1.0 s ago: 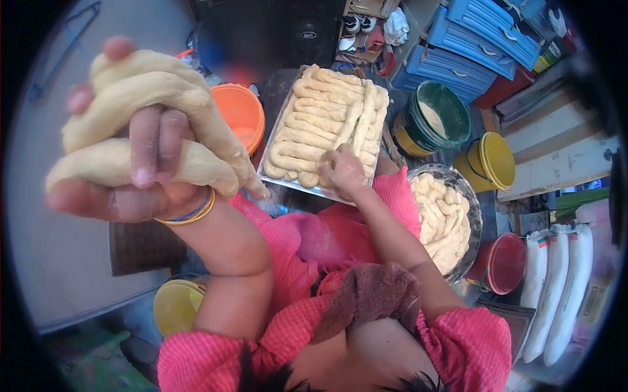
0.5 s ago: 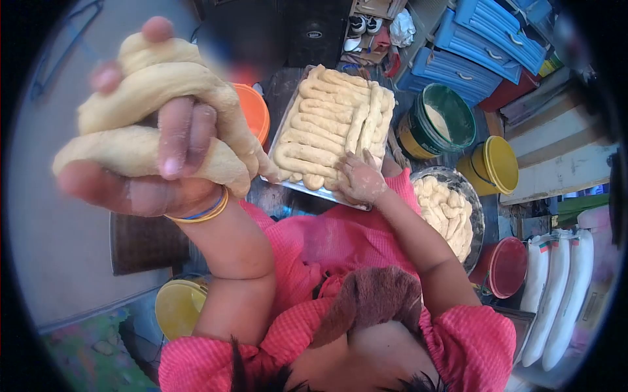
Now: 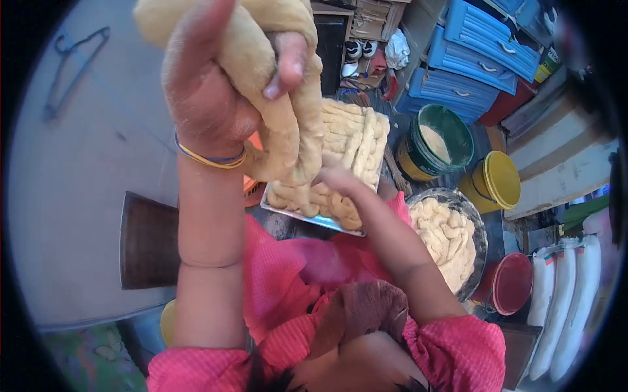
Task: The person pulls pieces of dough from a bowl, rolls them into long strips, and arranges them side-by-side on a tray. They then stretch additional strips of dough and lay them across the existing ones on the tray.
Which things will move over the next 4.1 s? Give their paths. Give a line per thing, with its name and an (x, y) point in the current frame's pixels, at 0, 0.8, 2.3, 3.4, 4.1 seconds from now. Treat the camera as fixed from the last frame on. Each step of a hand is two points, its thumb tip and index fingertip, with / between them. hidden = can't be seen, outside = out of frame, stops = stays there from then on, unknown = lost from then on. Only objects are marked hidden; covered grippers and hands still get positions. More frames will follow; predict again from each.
long dough strip: (285, 113) (338, 160) (338, 138) (322, 157) (317, 164)
left hand: (115, 64)/outside (353, 188)/(359, 186) (353, 38)/(350, 47) (330, 112)/(318, 101) (351, 105)/(344, 100)
right hand: (304, 170)/(301, 160) (362, 106)/(370, 98) (332, 219)/(320, 202) (343, 164)/(342, 158) (347, 158)/(345, 150)

